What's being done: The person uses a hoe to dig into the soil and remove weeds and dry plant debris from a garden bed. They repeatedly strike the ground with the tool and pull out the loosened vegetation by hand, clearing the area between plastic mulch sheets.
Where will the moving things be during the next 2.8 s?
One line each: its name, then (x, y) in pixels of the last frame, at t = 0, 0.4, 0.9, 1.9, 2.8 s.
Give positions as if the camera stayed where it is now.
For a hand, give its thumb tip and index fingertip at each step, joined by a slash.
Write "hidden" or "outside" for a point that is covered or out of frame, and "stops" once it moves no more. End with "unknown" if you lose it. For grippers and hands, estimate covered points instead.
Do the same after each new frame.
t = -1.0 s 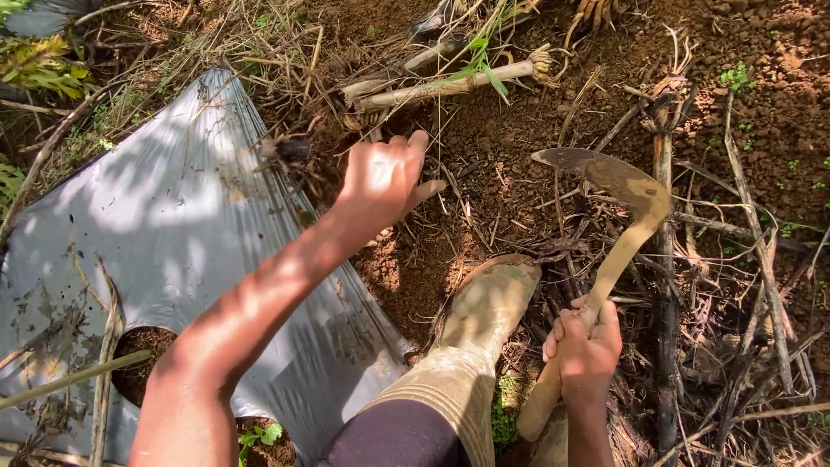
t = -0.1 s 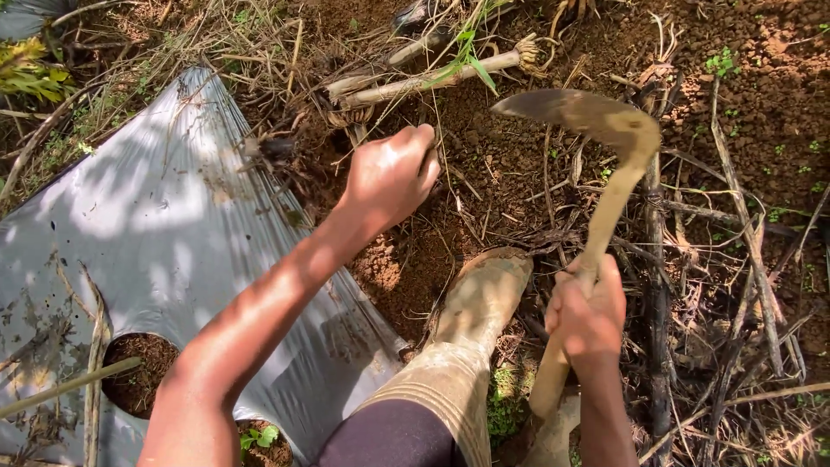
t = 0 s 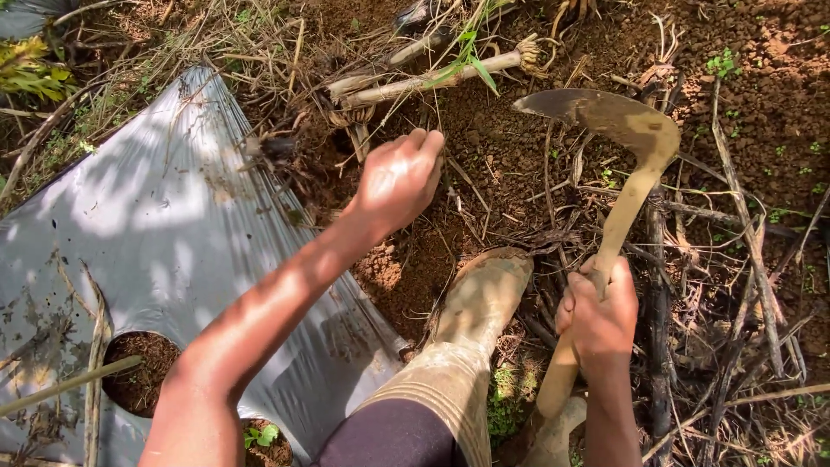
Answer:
curved sickle-like hoe with wooden handle: (621, 218) (599, 236) (614, 243) (671, 275) outside
left hand: (433, 155)/(436, 155) (460, 230)/(469, 222) (453, 188)/(453, 185) (418, 165)/(427, 164) (617, 221)/(634, 211)
right hand: (575, 275)/(579, 268) (565, 292)/(568, 284) (575, 298)/(577, 293) (614, 318)/(620, 317) outside

